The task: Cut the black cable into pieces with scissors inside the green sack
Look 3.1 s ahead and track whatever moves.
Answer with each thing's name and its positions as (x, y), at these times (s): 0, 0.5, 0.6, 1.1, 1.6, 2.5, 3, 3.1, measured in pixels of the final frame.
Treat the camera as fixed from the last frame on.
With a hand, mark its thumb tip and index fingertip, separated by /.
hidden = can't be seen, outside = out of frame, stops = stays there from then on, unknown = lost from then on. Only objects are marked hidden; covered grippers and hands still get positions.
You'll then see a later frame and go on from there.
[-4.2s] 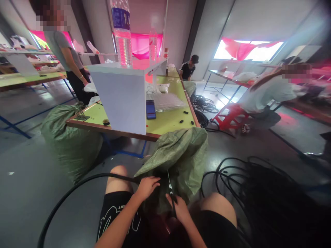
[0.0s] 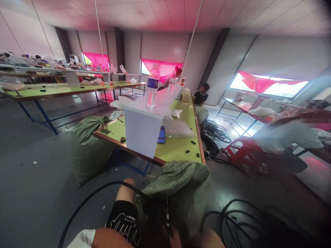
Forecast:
long black cable: (94, 192) (101, 186) (100, 186) (92, 184) (93, 186) (92, 187) (93, 186) (95, 185)
left hand: (144, 185)/(140, 182) (161, 211)/(164, 197) (158, 207)/(161, 200) (150, 213)/(154, 210) (153, 215)/(155, 212) (152, 215)/(153, 212) (153, 211)/(152, 207) (153, 210)/(152, 207)
right hand: (164, 226)/(165, 223) (165, 226)/(164, 221) (164, 226)/(163, 221) (161, 235)/(161, 231) (161, 233)/(162, 236) (162, 231)/(162, 231) (160, 233)/(160, 237) (160, 233)/(160, 237)

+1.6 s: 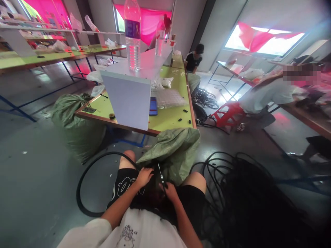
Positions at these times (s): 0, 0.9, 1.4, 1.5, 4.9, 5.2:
long black cable: (91, 164) (91, 165) (91, 163) (93, 162) (88, 172) (93, 169)

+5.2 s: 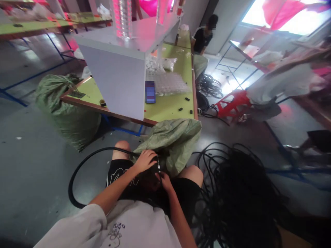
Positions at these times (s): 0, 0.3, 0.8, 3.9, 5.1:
long black cable: (84, 161) (78, 155) (85, 152) (80, 153) (82, 150)
left hand: (159, 162)/(159, 157) (148, 163)/(147, 160) stops

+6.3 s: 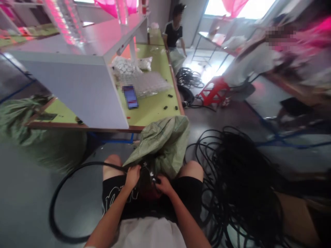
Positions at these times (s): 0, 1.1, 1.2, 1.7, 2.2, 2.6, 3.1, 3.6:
long black cable: (68, 176) (76, 170) (76, 170) (75, 170) (75, 171) (75, 171) (71, 175) (73, 174)
right hand: (153, 183)/(155, 182) (153, 182)/(153, 176) (153, 181)/(153, 178) (153, 180)/(155, 174) (153, 179)/(154, 178) stops

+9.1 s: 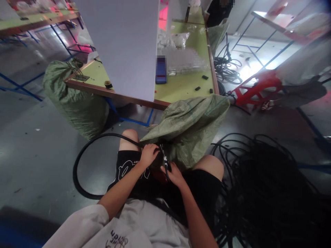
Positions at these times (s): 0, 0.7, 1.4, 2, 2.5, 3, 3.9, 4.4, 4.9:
long black cable: (85, 146) (88, 142) (99, 141) (96, 143) (82, 148) (87, 149) (92, 141) (94, 140) (95, 140)
left hand: (159, 151)/(159, 149) (161, 150)/(161, 145) (159, 148)/(160, 150) (159, 147)/(160, 148) (150, 152)/(153, 147) (152, 153)/(157, 147) (160, 152)/(159, 151) stops

